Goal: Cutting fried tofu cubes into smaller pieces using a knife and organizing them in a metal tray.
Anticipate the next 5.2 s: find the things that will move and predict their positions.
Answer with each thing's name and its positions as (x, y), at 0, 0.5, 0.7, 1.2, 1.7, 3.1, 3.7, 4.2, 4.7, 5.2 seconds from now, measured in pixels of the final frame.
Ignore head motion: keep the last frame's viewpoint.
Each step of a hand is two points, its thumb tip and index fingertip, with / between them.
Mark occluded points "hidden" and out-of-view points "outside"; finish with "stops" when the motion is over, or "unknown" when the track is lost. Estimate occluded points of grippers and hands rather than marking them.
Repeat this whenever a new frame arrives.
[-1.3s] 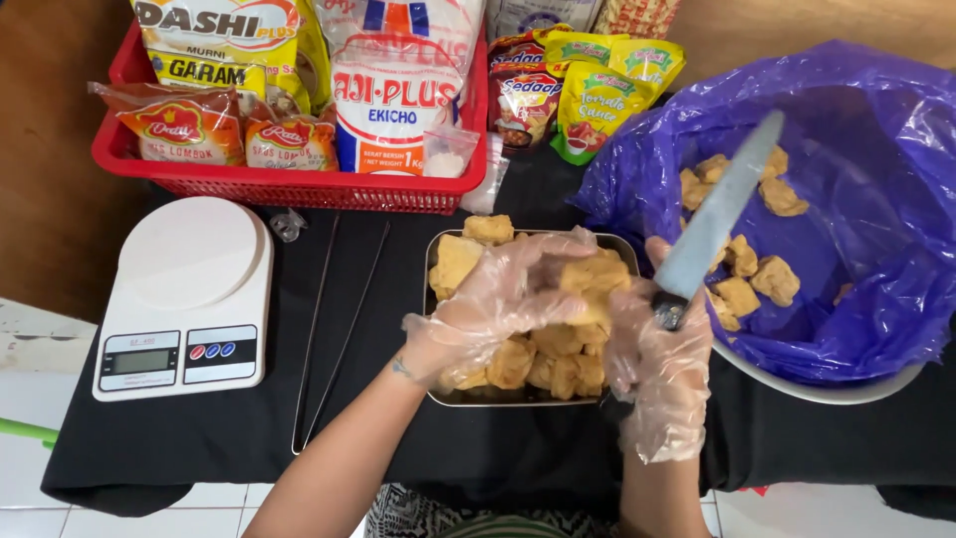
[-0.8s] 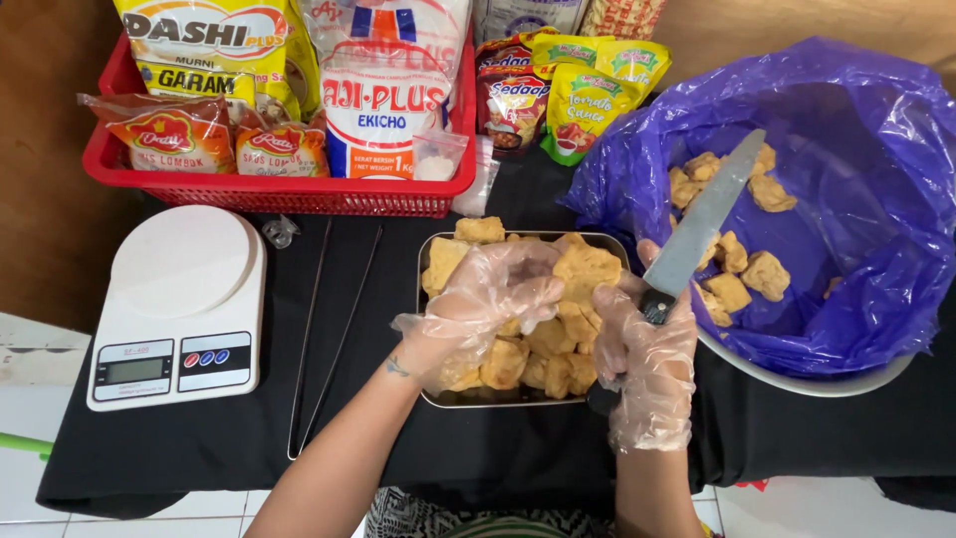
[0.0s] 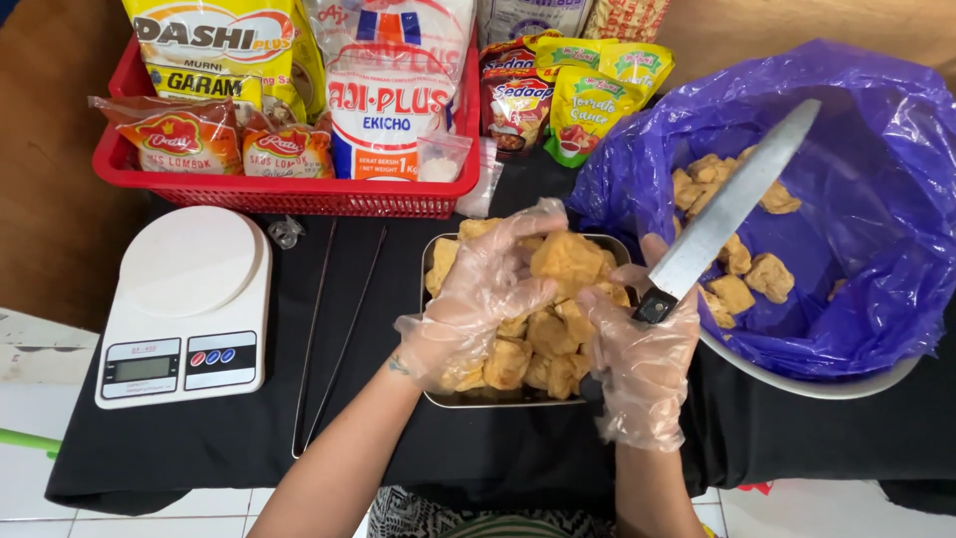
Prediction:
black-handled kitchen knife: (710, 232) (657, 235) (630, 232) (528, 301) (555, 288) (534, 302) (528, 309) (526, 311) (547, 289) (582, 290)
fried tofu cube: (568, 263) (563, 267) (544, 250) (487, 223) (521, 252) (527, 265) (512, 251) (523, 258) (524, 247) (520, 241)
left hand: (569, 291)/(560, 215) (561, 269)/(568, 222) (544, 251)/(540, 199) (469, 213)/(490, 185) (523, 245)/(532, 222) (528, 255)/(541, 216) (540, 261)/(521, 196) (554, 284)/(546, 222) (497, 235)/(531, 204) (488, 242)/(537, 198)
right hand: (581, 294)/(648, 243) (560, 295)/(607, 247) (574, 309)/(627, 252) (543, 377)/(530, 361) (557, 360)/(562, 333) (541, 365)/(552, 301) (540, 384)/(550, 339) (541, 361)/(543, 321) (555, 355)/(564, 293) (584, 353)/(591, 292)

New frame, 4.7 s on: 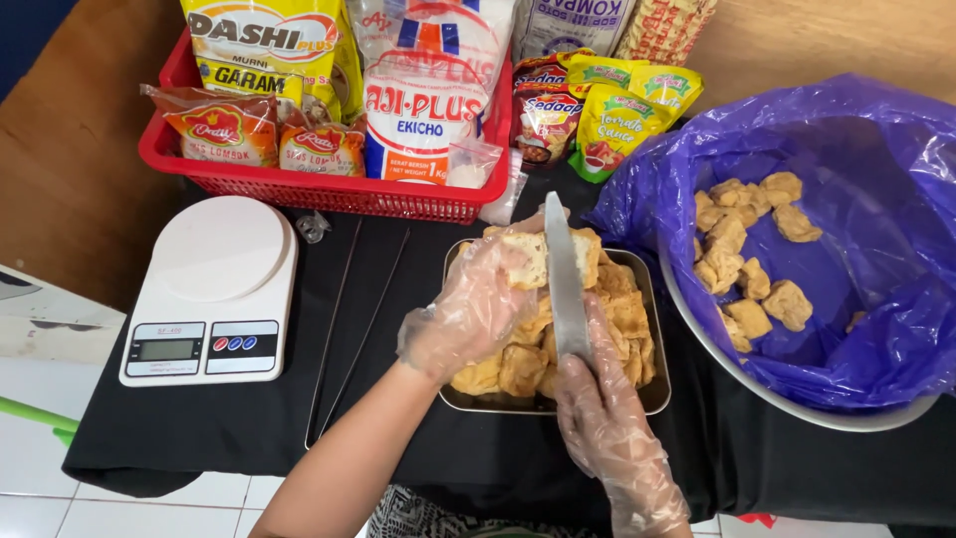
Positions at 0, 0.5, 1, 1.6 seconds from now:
black-handled kitchen knife: (566, 302) (602, 305) stops
right hand: (571, 367)/(582, 307) (600, 368)/(609, 308) stops

